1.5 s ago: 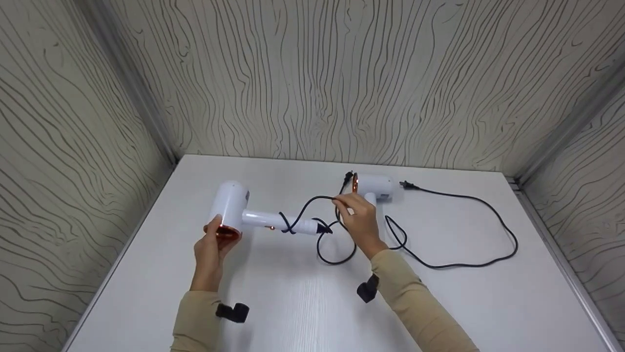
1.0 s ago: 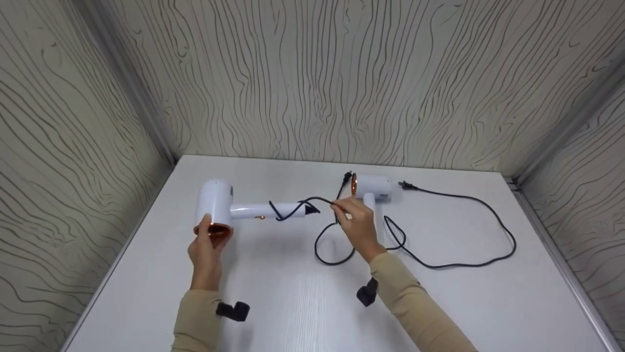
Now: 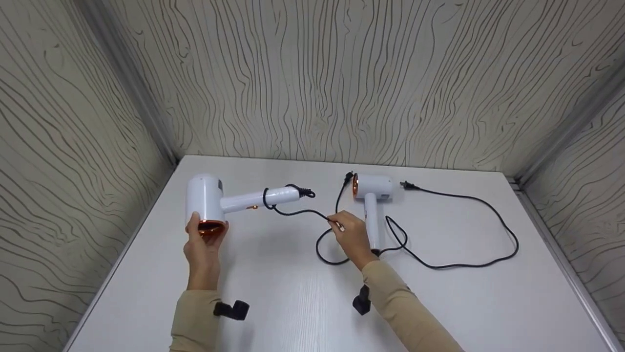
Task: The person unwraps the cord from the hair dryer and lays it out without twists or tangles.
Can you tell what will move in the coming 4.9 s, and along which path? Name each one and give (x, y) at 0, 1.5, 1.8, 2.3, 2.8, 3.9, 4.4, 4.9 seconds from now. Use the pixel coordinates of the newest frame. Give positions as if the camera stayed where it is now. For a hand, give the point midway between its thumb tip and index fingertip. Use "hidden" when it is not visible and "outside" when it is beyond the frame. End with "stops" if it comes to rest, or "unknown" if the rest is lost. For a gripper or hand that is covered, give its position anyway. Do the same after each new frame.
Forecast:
white hair dryer with black cord: (225, 204) (220, 200) (220, 199) (227, 201) (234, 201) (246, 204) (249, 207) (243, 209)
left hand: (204, 222) (197, 216) (198, 217) (206, 216) (212, 215) (226, 216) (229, 217) (223, 217)
right hand: (336, 228) (318, 250) (316, 253) (313, 250) (308, 245) (296, 219) (295, 217) (301, 217)

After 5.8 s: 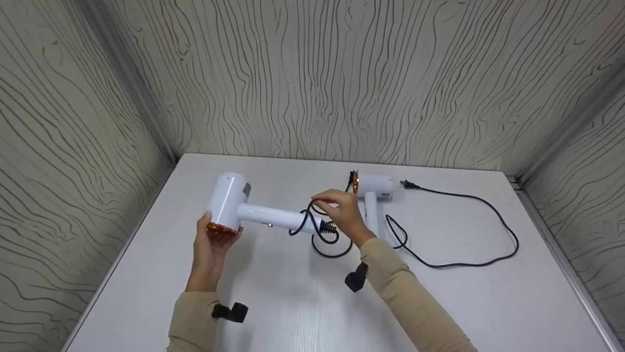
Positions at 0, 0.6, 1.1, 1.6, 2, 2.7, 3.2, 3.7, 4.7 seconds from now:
white hair dryer with black cord: (242, 211) (241, 212) (236, 210) (232, 208) (228, 207) (225, 206) (226, 203) (229, 202) (240, 203)
left hand: (222, 219) (221, 221) (217, 222) (212, 220) (208, 220) (205, 220) (206, 217) (208, 216) (221, 215)
right hand: (320, 209) (324, 209) (326, 210) (329, 214) (333, 219) (321, 240) (313, 254) (312, 262) (314, 265)

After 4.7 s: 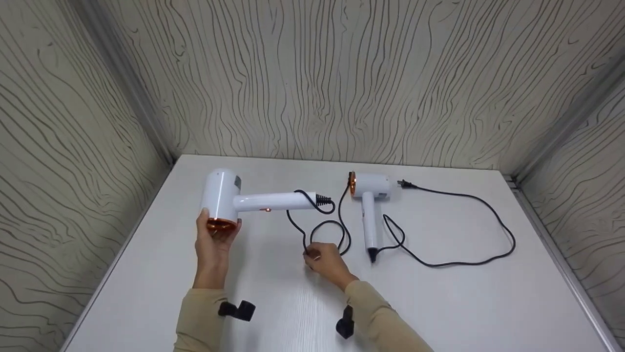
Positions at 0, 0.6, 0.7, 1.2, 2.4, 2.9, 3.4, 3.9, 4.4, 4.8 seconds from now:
white hair dryer with black cord: (237, 203) (247, 204) (248, 204) (251, 206) (248, 210) (245, 212) (241, 210) (235, 211) (232, 216) (231, 222)
left hand: (217, 216) (226, 216) (227, 216) (231, 217) (227, 217) (226, 219) (221, 218) (216, 221) (213, 228) (212, 233)
right hand: (312, 265) (307, 251) (307, 249) (309, 250) (335, 225) (341, 222) (346, 222) (354, 222) (364, 220) (373, 220)

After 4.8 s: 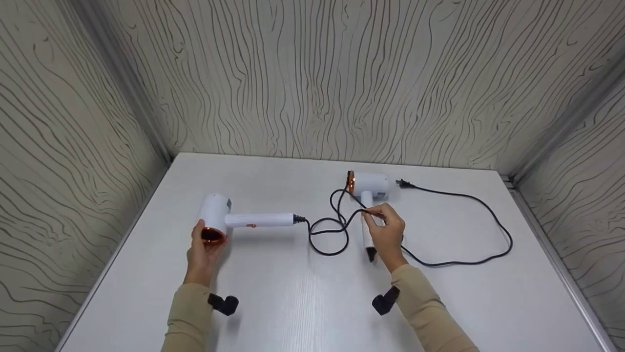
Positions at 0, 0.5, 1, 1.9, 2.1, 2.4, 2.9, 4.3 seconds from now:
white hair dryer with black cord: (229, 220) (227, 225) (226, 229) (226, 232) stops
left hand: (210, 231) (209, 237) (207, 242) (209, 242) (207, 245) (204, 244) (206, 247) (231, 258)
right hand: (372, 219) (368, 222) (363, 224) (352, 233) (351, 234) (351, 234) (348, 235) (346, 239)

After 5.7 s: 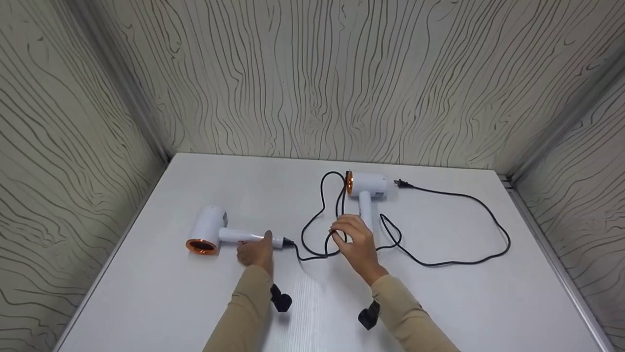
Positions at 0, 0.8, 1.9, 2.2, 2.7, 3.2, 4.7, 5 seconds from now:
white hair dryer with black cord: (224, 235) (221, 227) (220, 203) (220, 203) (220, 201) (221, 194) stops
left hand: (263, 248) (259, 245) (241, 237) (242, 241) (241, 249) (230, 239) (278, 256) (275, 255)
right hand: (340, 237) (329, 238) (302, 247) (298, 248) (293, 250) (290, 250) (311, 240) (344, 240)

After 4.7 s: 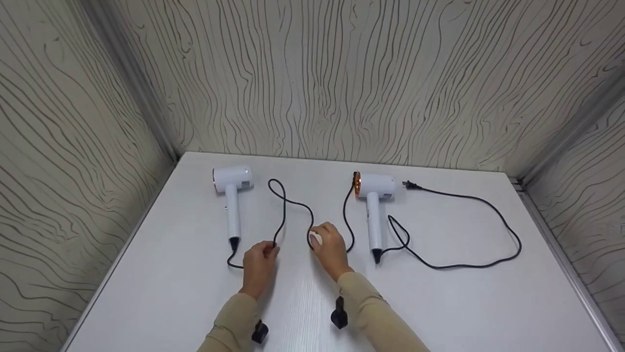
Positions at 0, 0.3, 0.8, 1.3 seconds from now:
left hand: (286, 256) (282, 255) (272, 252) unknown
right hand: (319, 241) (352, 242) (360, 251) unknown

